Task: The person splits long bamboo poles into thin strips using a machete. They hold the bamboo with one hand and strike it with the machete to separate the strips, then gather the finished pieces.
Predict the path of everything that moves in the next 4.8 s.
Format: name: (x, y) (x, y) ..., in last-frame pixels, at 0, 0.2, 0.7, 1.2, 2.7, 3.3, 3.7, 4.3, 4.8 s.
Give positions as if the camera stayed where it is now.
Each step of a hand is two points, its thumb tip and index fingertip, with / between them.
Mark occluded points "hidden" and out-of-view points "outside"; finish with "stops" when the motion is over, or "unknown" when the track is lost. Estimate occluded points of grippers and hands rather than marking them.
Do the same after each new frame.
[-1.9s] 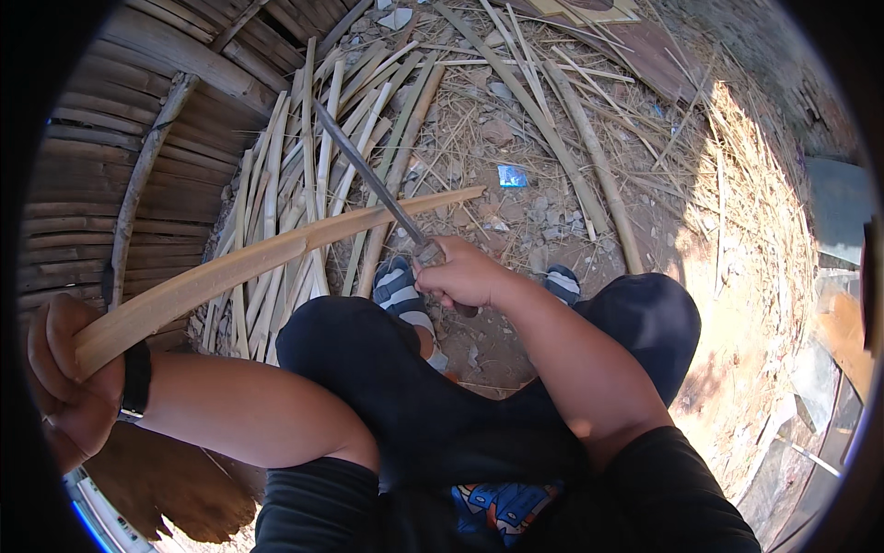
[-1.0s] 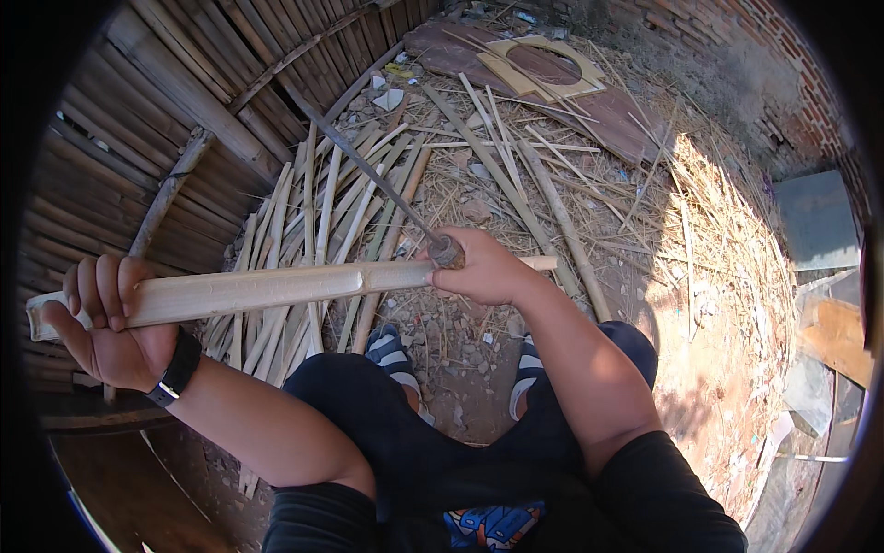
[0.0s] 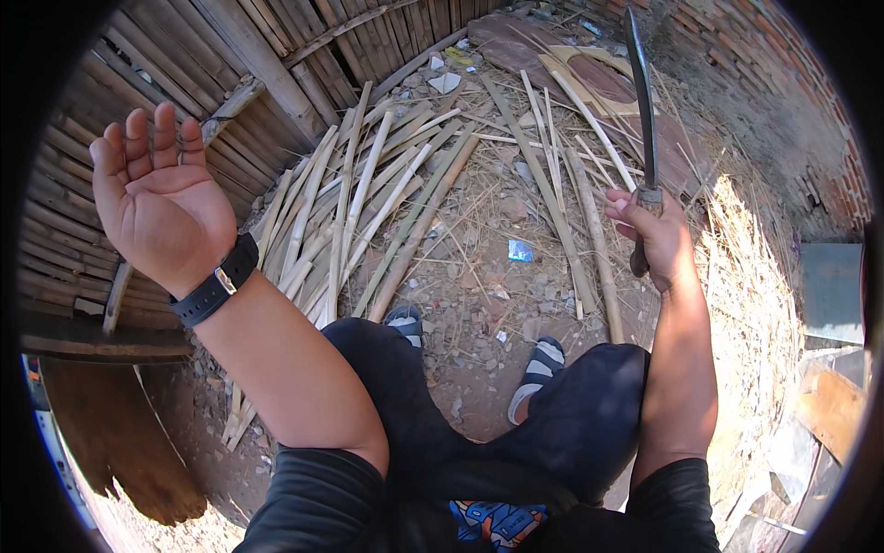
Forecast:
machete: (648, 138) (632, 164) (665, 192) (646, 192) (551, 184) (609, 184) (601, 160) (556, 157) (535, 162)
bamboo strip with a node: (340, 214) (340, 214) (340, 214) (340, 214) (347, 204) (535, 205) (547, 193) (460, 92) (371, 67)
left hand: (99, 159)/(123, 130) (64, 171)/(84, 137) (317, 350)/(308, 349) (366, 376)/(354, 377) (305, 300)/(313, 285) (468, 374)/(456, 321) (492, 387)/(477, 332) (407, 133)/(383, 119) outside
right hand: (623, 204)/(625, 195) (616, 223)/(616, 216) (642, 219)/(636, 218) (627, 221)/(625, 221) (535, 232)/(530, 226) (562, 206)/(557, 196) (547, 210)/(554, 199) (525, 252)/(538, 241) (507, 292)/(521, 283)

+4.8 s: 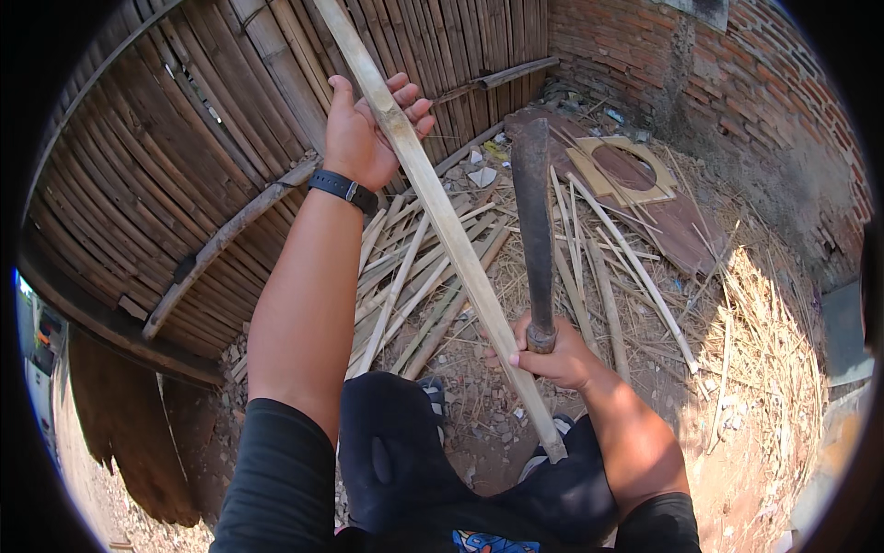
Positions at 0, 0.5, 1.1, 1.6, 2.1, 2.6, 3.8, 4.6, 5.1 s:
machete: (539, 256) (573, 263) (529, 307) (500, 347) (492, 348) (488, 349) (502, 333) (479, 333) (478, 355)
bamboo strip with a node: (421, 173) (333, 226) (367, 256) (368, 263) (347, 260) (339, 260) (335, 245) (328, 252) (326, 254)
left hand: (334, 80)/(403, 78) (289, 210)/(334, 179) (321, 225)/(353, 222) (312, 229)/(348, 221) (305, 220)/(337, 216) (276, 225)/(326, 222) (287, 214)/(329, 217) (275, 224)/(319, 221) (271, 226)/(315, 219)
right hand: (513, 357)/(525, 350) (560, 317)/(565, 301) (539, 339)/(551, 327) (489, 372)/(496, 379) (485, 379)/(499, 377) (481, 384)/(494, 382) (495, 363)/(503, 359) (473, 367)/(484, 362) (478, 389)/(488, 388)

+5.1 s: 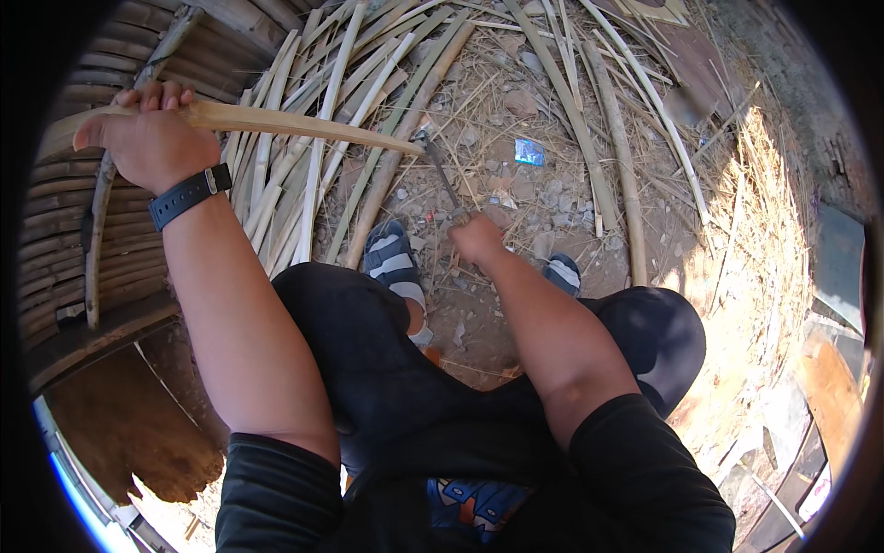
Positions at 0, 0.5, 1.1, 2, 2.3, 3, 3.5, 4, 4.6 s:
machete: (446, 184) (444, 192) (447, 195) (450, 138) (540, 117) (469, 190) (431, 169) (433, 171) (358, 152)
bamboo strip with a node: (207, 116) (205, 114) (209, 115) (195, 123) (245, 106) (268, 93) (246, 107) (267, 96) (247, 109)
left hand: (72, 155)/(138, 89) (76, 151)/(140, 91) (74, 156)/(139, 88) (50, 180)/(113, 116) (79, 133)/(157, 94) (191, 21)/(200, 70) (177, 54)/(177, 103) (193, 33)/(192, 90) (177, 55)/(183, 99)
right hand: (453, 230)/(464, 225) (450, 236)/(462, 228) (452, 239)/(465, 230) (441, 189)/(453, 184) (504, 146)/(512, 150) (466, 237)/(480, 231) (434, 233)/(449, 214) (433, 230)/(451, 214) (390, 229)/(403, 205)

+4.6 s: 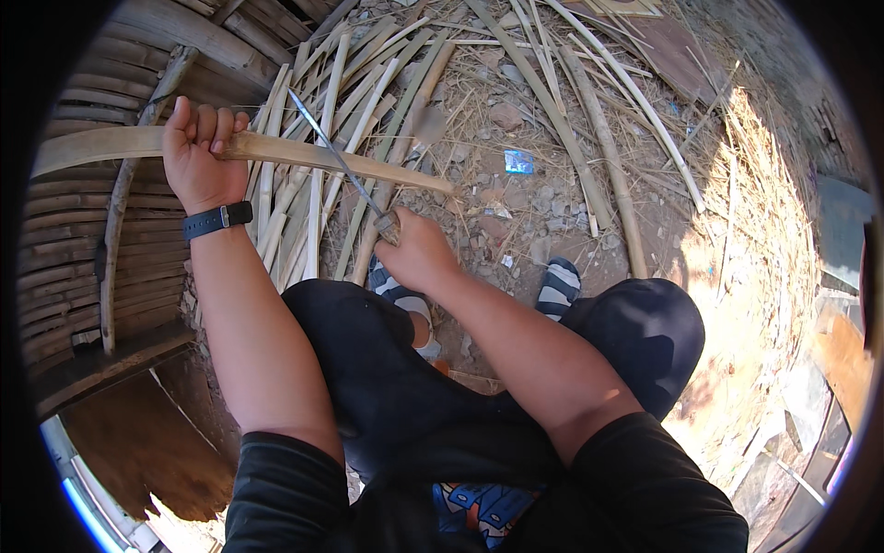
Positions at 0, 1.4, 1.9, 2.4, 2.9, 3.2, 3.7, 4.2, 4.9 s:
machete: (351, 177) (369, 157) (388, 167) (371, 167) (416, 188) (455, 213) (460, 222) (456, 218) (439, 58)
bamboo strip with a node: (246, 145) (262, 135) (264, 134) (256, 135) (250, 139) (245, 143) (242, 146) (240, 149) (291, 125)
left hand: (179, 99)/(188, 139) (196, 85)/(197, 134) (195, 79)/(198, 129) (191, 80)/(198, 131) (185, 89)/(193, 130) (181, 95)/(190, 127) (180, 101)/(189, 122) (177, 106)/(186, 128) (160, 94)/(199, 125)
right hand: (386, 247)/(398, 224) (383, 235)/(396, 213) (399, 244)/(413, 229) (395, 243)/(408, 221) (417, 252)/(429, 240) (445, 262)/(458, 254) (448, 270)/(456, 259) (448, 261)/(459, 254) (495, 180)/(498, 133)

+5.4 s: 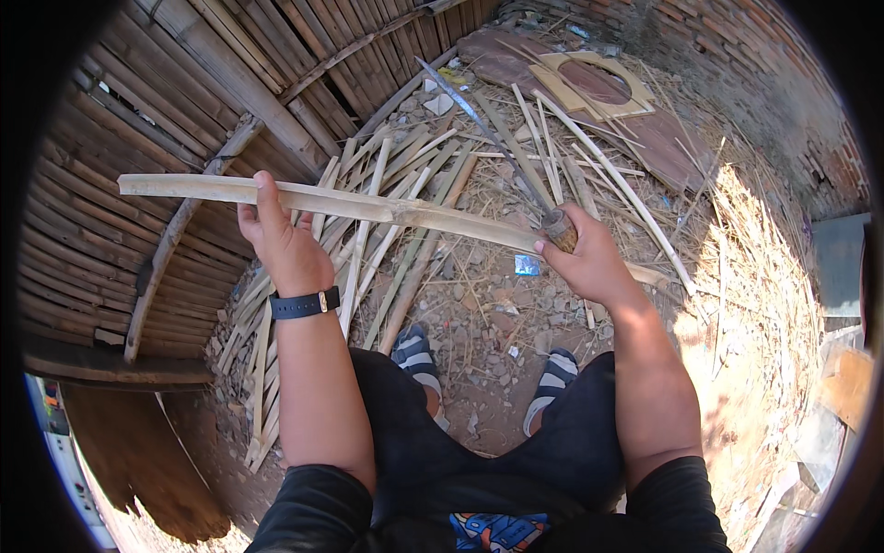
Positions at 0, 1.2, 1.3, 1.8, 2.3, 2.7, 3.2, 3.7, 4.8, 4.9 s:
machete: (508, 159) (441, 200) (399, 233) (453, 239) (404, 236) (402, 236) (386, 230) (389, 232) (418, 233) (411, 230)
bamboo strip with a node: (401, 212) (387, 226) (381, 230) (394, 231) (392, 234) (402, 232) (402, 231) (405, 231) (396, 229) (395, 229)
left hand: (256, 181)/(250, 188) (221, 165)/(239, 199) (224, 170)/(241, 206) (237, 172)/(248, 200) (237, 182)/(246, 216) (239, 180)/(247, 213) (243, 175)/(250, 213) (246, 168)/(256, 211) (193, 177)/(251, 187) (180, 189)/(250, 188)
right hand: (541, 247)/(552, 216) (459, 287)/(472, 262) (436, 316)/(450, 286) (466, 302)/(479, 278) (446, 313)/(455, 284) (444, 313)/(453, 281) (435, 318)/(447, 285) (445, 316)/(455, 280) (469, 302)/(484, 269) (466, 304)/(482, 273)

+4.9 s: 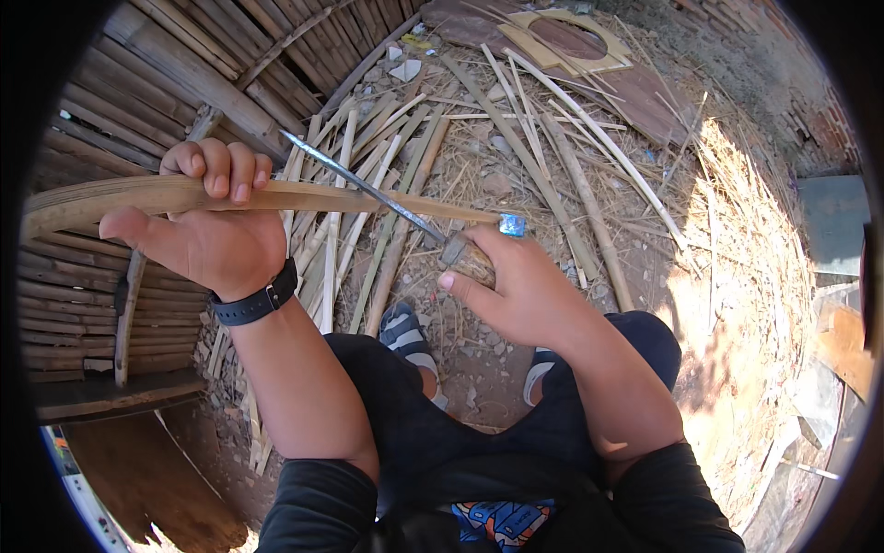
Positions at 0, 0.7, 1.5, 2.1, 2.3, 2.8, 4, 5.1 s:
machete: (387, 202) (414, 195) (422, 202) (434, 203) (350, 208) (364, 205) (329, 224) (352, 213)
bamboo strip with a node: (366, 202) (373, 205) (386, 204) (384, 203) (372, 202) (353, 212) (321, 216) (345, 211)
left hand: (119, 197)/(195, 180) (111, 257)/(203, 196) (110, 252)/(202, 208) (109, 250)/(201, 197) (103, 257)/(194, 196) (72, 282)/(147, 218) (83, 280)/(143, 218) (75, 282)/(142, 212)
right hand: (456, 277)/(470, 241) (459, 270)/(468, 247) (459, 275)/(472, 245) (459, 268)/(471, 243) (416, 289)/(430, 254) (424, 302)/(434, 267) (381, 301)/(389, 271) (399, 288)/(412, 261)

